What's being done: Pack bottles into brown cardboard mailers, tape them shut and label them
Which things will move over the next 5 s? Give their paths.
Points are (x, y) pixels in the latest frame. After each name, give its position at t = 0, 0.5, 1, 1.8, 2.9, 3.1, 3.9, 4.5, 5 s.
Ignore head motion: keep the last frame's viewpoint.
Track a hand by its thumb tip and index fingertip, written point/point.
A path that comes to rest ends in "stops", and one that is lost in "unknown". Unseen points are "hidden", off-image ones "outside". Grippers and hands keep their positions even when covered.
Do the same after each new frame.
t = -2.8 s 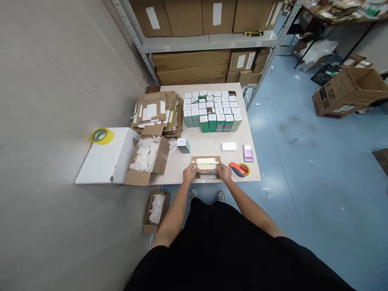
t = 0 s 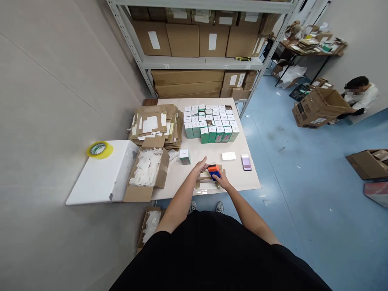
orange and blue tape dispenser: (214, 171) (213, 172) (212, 169) (213, 171) (211, 171) (211, 170) (210, 170) (211, 171) (236, 170)
left hand: (207, 157)/(209, 166) (209, 158)/(207, 159) (205, 160)/(201, 155) (204, 164)/(201, 162) (190, 170)/(190, 169) (189, 171)/(189, 170) unknown
right hand: (213, 175)/(213, 169) (212, 175)/(212, 169) (211, 173)/(211, 169) (211, 172)/(213, 172) (208, 171)/(216, 171) (207, 170)/(215, 171) (206, 170)/(215, 170) (208, 171)/(215, 168) (234, 170)/(241, 169)

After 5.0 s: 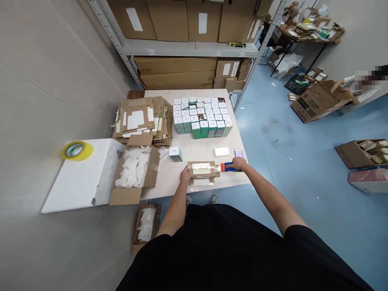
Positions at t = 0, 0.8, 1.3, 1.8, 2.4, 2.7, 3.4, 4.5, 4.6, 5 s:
small brown cardboard mailer: (202, 171) (202, 171) (201, 171) (202, 171) (202, 171) (202, 171) (199, 163) (203, 166) stops
orange and blue tape dispenser: (229, 167) (234, 173) (238, 173) stops
left hand: (192, 167)/(191, 168) (189, 167)/(189, 168) (189, 167)/(188, 168) (190, 167)/(189, 169) (189, 167)/(189, 169) (190, 168)/(190, 169) (182, 159)/(184, 159) (188, 182)/(188, 173) (185, 179)/(185, 171) (193, 166)/(193, 166)
right hand: (226, 167)/(234, 166) (229, 173)/(233, 173) (236, 176)/(238, 175) (218, 167)/(218, 169) (216, 170)/(218, 169) (214, 169)/(213, 172) unknown

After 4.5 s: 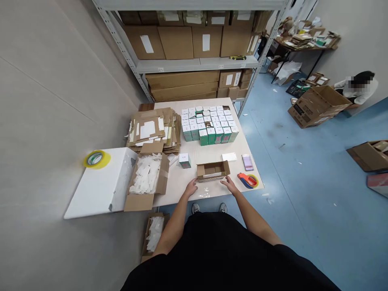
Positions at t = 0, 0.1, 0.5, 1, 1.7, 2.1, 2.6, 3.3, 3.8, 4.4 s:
small brown cardboard mailer: (212, 171) (212, 171) (211, 170) (211, 174) (210, 173) (209, 174) (187, 186) (182, 186) (179, 186) (194, 185)
crumpled white packing paper: hidden hidden hidden hidden hidden hidden hidden hidden (155, 157) (177, 162)
left hand: (198, 187)/(198, 178) (195, 184)/(195, 176) (202, 171)/(202, 171) (206, 187)/(207, 176) (201, 184)/(202, 182) (202, 189)/(203, 188) (182, 203)/(184, 203) (175, 204)/(177, 202) (173, 204)/(174, 203) (184, 201)/(186, 199)
right hand: (221, 180)/(224, 175) (226, 177)/(228, 171) (223, 167)/(221, 162) (218, 182)/(218, 165) (219, 179)/(217, 163) (217, 178)/(216, 164) (187, 174)/(185, 164) (157, 162)/(157, 159) (158, 160)/(157, 160) (189, 167)/(186, 166)

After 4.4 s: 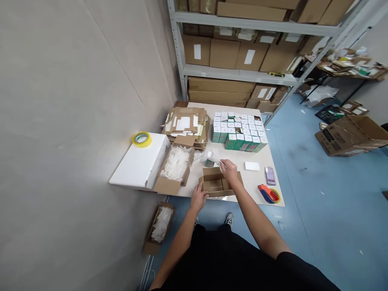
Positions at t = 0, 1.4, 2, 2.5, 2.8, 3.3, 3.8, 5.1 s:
small brown cardboard mailer: (218, 183) (239, 180) stops
green and white bottle carton: (210, 161) (210, 161) (210, 161) (210, 161) (210, 161) (211, 158) (203, 156) (241, 174)
crumpled white packing paper: (209, 157) (241, 180) stops
left hand: (206, 195)/(208, 194) (226, 188)/(222, 175) (228, 189)/(229, 178) (227, 185)/(223, 174) (227, 183)/(222, 177) (213, 162)/(211, 156) (205, 158)/(202, 155) (231, 173)/(231, 174)
right hand: (222, 163)/(219, 162) (252, 183)/(252, 174) (257, 187)/(258, 179) (254, 187)/(255, 178) (250, 182)/(251, 172) (223, 163)/(224, 157) (209, 157)/(209, 155) (255, 176)/(254, 172)

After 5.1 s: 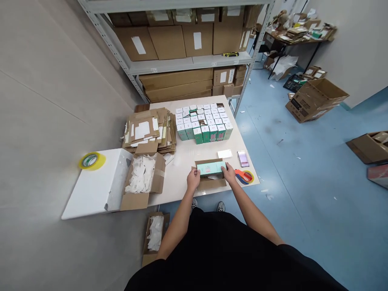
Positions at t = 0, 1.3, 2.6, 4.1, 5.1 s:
small brown cardboard mailer: (210, 178) (208, 176) (179, 191) (208, 172) (210, 174)
green and white bottle carton: (210, 168) (207, 178) (213, 174) stops
crumpled white packing paper: hidden hidden (135, 188) (216, 162) (210, 172)
left hand: (199, 171)/(199, 171) (203, 186)/(203, 186) (171, 209)/(171, 209) (204, 184)/(204, 181) (199, 189)/(203, 178)
right hand: (222, 166)/(222, 162) (211, 173)/(210, 163) (134, 193)/(133, 190) (221, 167)/(218, 166) (227, 177)/(231, 170)

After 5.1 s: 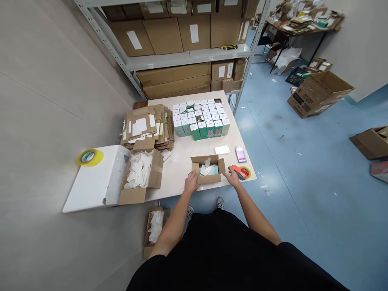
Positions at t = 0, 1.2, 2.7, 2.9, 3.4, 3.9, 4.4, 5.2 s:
orange and blue tape dispenser: (241, 171) (241, 171) (240, 170) (237, 164) (206, 165) stops
left hand: (196, 185)/(199, 174) (196, 174)/(195, 171) (199, 178)/(196, 169) (200, 179)/(197, 170) (200, 180)/(200, 170) (198, 156)/(200, 160) (201, 159)/(202, 160) (183, 166)/(183, 168)
right hand: (223, 172)/(227, 165) (217, 171)/(216, 168) (235, 175)/(237, 171) (234, 168)/(236, 167) (205, 169)/(206, 165) (205, 172)/(206, 169) (205, 170)/(206, 168) (207, 169)/(214, 168)

